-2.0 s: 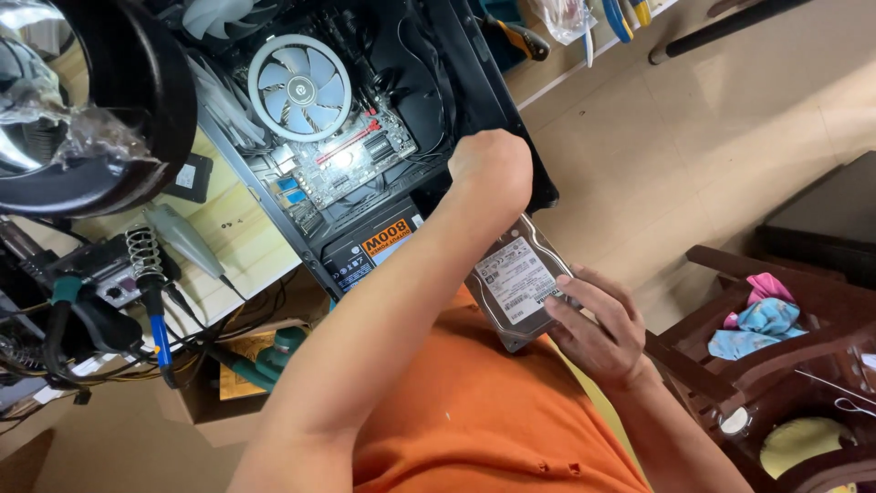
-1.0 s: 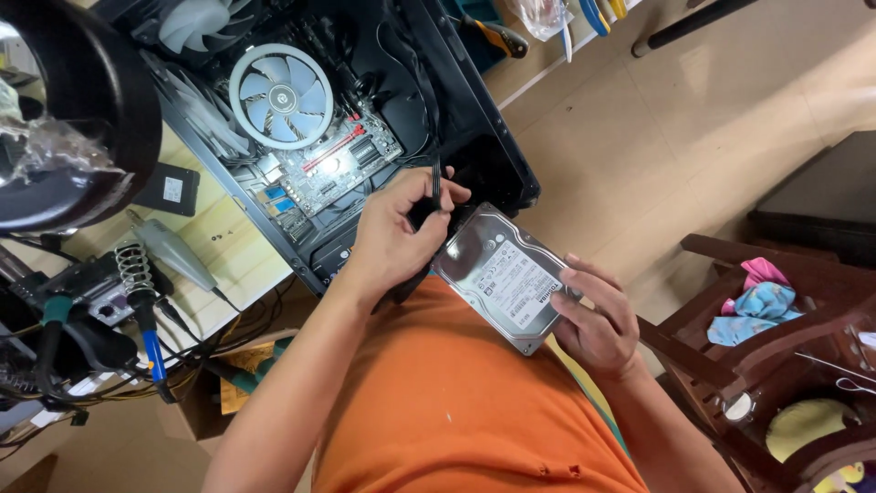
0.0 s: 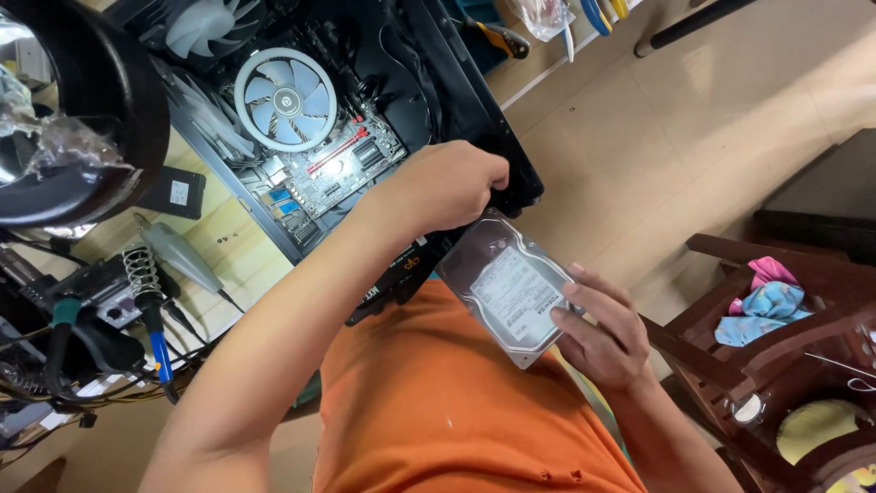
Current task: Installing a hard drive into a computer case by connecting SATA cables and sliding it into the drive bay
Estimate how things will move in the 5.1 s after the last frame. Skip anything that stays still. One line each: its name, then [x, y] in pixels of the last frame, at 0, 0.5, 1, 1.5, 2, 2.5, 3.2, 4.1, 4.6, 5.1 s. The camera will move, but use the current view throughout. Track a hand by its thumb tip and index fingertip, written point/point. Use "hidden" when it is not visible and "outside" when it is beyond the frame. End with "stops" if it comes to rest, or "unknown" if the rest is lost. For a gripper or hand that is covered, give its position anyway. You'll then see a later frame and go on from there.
3.5-inch hard drive with white label: [509, 289] [519, 279] [528, 272] [528, 271] [529, 272] [528, 272] [527, 262] [458, 209] [486, 210] [474, 213]
thin black SATA data cable: hidden hidden hidden hidden hidden [486, 176] [434, 151] [441, 169] [431, 166] [417, 154]
left hand: [485, 178]/[494, 188] [485, 192]/[481, 203] [495, 206]/[499, 202] [443, 188]/[441, 193] [459, 227]/[455, 226] [489, 185]/[486, 152] [446, 151]/[450, 132] [444, 171]/[447, 160] [447, 164]/[446, 153] [436, 156]/[433, 143]
right hand: [545, 318]/[551, 313] [554, 301]/[568, 305] [558, 285]/[576, 293] [561, 282]/[581, 290] [554, 286]/[585, 289] [555, 287]/[578, 292] [559, 284]/[578, 283] [483, 211]/[478, 204] [526, 223]/[520, 204] [505, 250]/[507, 209]

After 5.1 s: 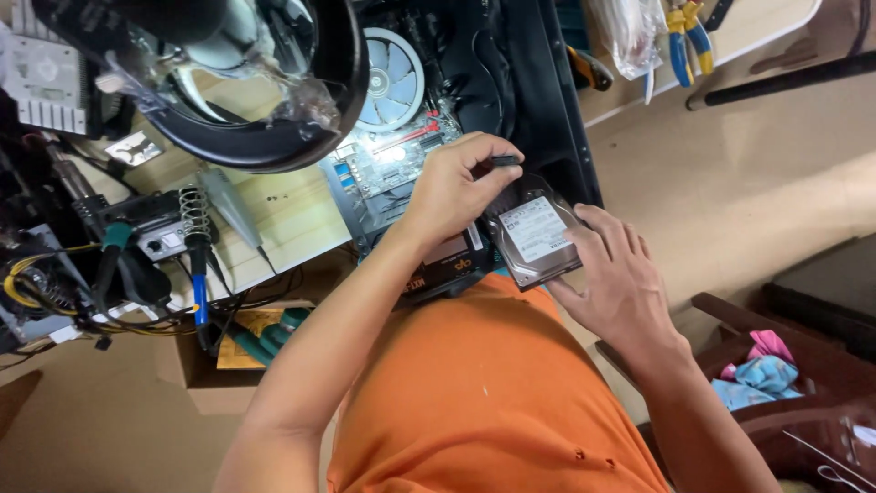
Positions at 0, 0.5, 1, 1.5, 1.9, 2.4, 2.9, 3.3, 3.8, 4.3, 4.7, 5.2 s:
3.5-inch hard drive with white label: [534, 230] [533, 236] [582, 250] [579, 256] [574, 255] [570, 261] [566, 264] [565, 264] [564, 259] [571, 263] stops
thin black SATA data cable: [501, 163] [500, 164] [500, 199] [525, 197] [528, 190] [523, 194] [490, 202] [493, 231] [505, 229] [514, 246] [525, 254] [489, 209]
left hand: [519, 169]/[520, 157] [518, 167]/[519, 156] [510, 204]/[513, 194] [535, 203]/[530, 208] [536, 194]/[531, 200] [532, 198]/[523, 211] [471, 204]/[482, 191] [481, 238]/[489, 225] [493, 237]/[501, 229] [503, 251]/[513, 244] [512, 260]/[516, 250] [463, 209]/[471, 191]
right hand: [555, 272]/[570, 234] [567, 255]/[568, 242] [627, 255]/[635, 252] [614, 266]/[631, 266] [603, 271]/[623, 272] [601, 279]/[615, 280] [600, 284]/[613, 282] [605, 281]/[606, 273] [602, 312]/[603, 267] [601, 283]/[603, 257] [604, 280]/[602, 259] [620, 285]/[633, 247]

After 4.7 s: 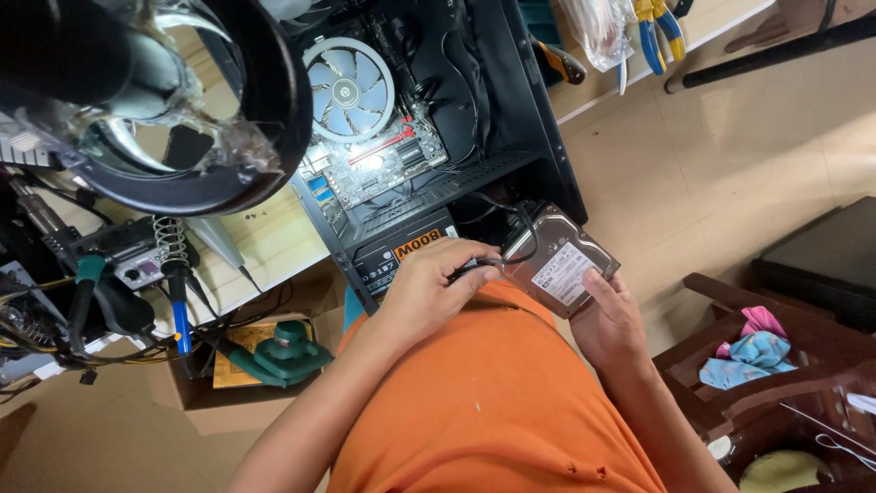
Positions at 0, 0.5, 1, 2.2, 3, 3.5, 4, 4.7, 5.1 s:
3.5-inch hard drive with white label: [558, 262] [560, 265] [561, 241] [538, 210] [542, 205] [547, 204] [527, 205] stops
thin black SATA data cable: [506, 260] [466, 217] hidden hidden hidden hidden hidden hidden hidden
flat black SATA power cable: hidden hidden hidden [595, 235] [595, 235] [595, 235] [539, 261] [472, 292] [486, 283]
left hand: [493, 267]/[497, 257] [439, 219]/[446, 201] [490, 236]/[506, 222] [511, 238]/[506, 215] [546, 257]/[517, 187] [571, 251]/[523, 176] [491, 249]/[498, 237] [483, 309]/[461, 303] [493, 302]/[472, 301]
right hand: [589, 277]/[586, 255] [605, 281]/[616, 242] [585, 247]/[603, 210] [587, 209]/[581, 174] [592, 241]/[554, 183] [591, 241]/[553, 182] [568, 212]/[553, 188] [567, 213]/[548, 187] [592, 221]/[580, 200]

